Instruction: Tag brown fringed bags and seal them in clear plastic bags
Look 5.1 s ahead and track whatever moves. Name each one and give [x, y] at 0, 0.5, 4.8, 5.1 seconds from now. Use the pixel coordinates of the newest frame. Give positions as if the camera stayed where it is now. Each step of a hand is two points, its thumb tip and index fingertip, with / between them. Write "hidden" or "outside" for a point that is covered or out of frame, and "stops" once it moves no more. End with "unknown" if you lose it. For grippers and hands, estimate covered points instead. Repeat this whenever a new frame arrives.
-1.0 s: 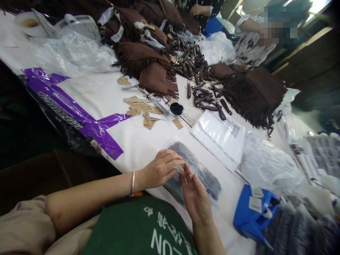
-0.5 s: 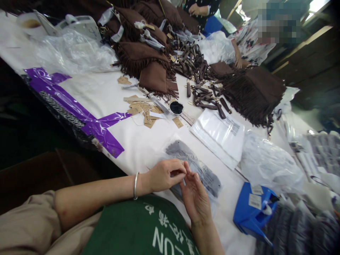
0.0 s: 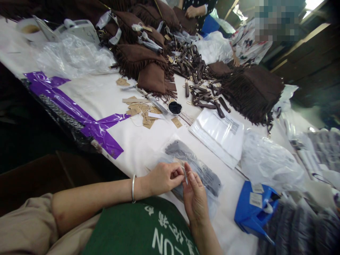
brown fringed bag with paper tag: hidden hidden [210, 137] [213, 184]
left hand: [184, 178]/[183, 179] [177, 166]/[173, 173] [204, 143]/[208, 136] [201, 191]/[203, 180]
right hand: [190, 175]/[187, 175] [182, 163]/[181, 163] [236, 164]/[220, 149] [237, 187]/[226, 170]

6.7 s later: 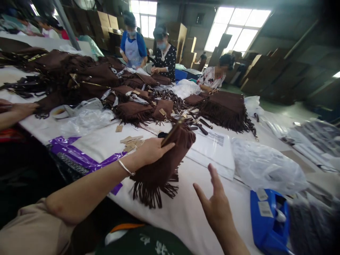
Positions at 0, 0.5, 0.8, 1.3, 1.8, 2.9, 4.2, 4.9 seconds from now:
brown fringed bag with paper tag: [164, 163] [180, 204] [184, 192] [199, 180] [194, 198] [199, 206] [198, 202] [200, 204]
left hand: [174, 145]/[169, 147] [153, 197]/[159, 188] [152, 175]/[154, 174] [164, 169]/[178, 168] [152, 199]/[165, 195] [149, 222]/[138, 231] [153, 183]/[151, 185] [157, 186]/[158, 197]
right hand: [197, 184]/[213, 165] [209, 209]/[207, 204] [216, 198]/[215, 192] [231, 216]/[225, 207] [224, 239]/[216, 222] [169, 217]/[160, 212] [175, 219]/[167, 197] [182, 216]/[175, 197]

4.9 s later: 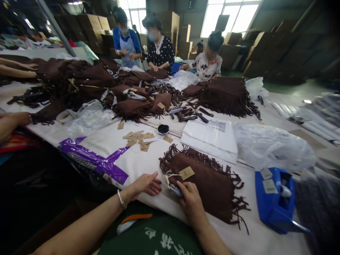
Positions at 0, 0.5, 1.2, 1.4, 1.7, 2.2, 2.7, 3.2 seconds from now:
brown fringed bag with paper tag: [202, 186] [196, 183] [193, 182] [199, 185] [199, 183] [202, 185] [194, 183] [190, 182]
left hand: [159, 172]/[161, 183] [169, 154]/[177, 158] [186, 175]/[189, 165] [191, 183]/[196, 170] [199, 207]/[221, 201] [203, 206]/[224, 207] [174, 168]/[176, 162] [168, 162]/[166, 157]
right hand: [186, 198]/[177, 181] [184, 205]/[172, 187] [200, 181]/[202, 168] [227, 186]/[231, 177] [253, 227]/[236, 220] [254, 196]/[228, 182] [206, 188]/[210, 173] [190, 200]/[196, 182]

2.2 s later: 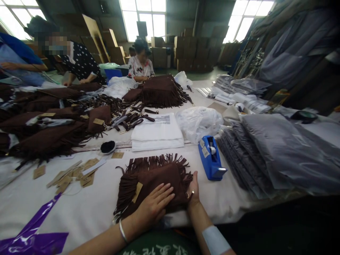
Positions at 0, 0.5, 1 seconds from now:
brown fringed bag with paper tag: [154, 188] [148, 191] [143, 193]
left hand: [161, 207]/[176, 196] [121, 189]/[124, 181] [112, 188]/[113, 181]
right hand: [194, 170]/[176, 170] [160, 188]/[162, 171] [143, 214]/[148, 189]

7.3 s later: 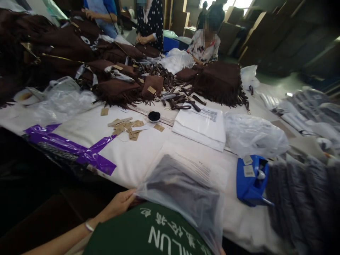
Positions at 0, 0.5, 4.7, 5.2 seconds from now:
brown fringed bag with paper tag: [178, 190] [193, 164] [185, 158] [185, 158]
clear plastic bag: [183, 195] [206, 158] hidden hidden
left hand: [142, 193]/[147, 196] [160, 126]/[166, 128] unknown

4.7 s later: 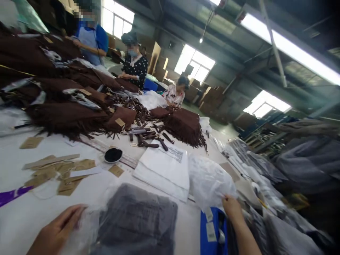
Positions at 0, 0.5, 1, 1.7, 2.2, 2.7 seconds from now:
brown fringed bag with paper tag: [139, 223] [139, 223] [139, 223] [139, 223] [145, 246] [146, 233]

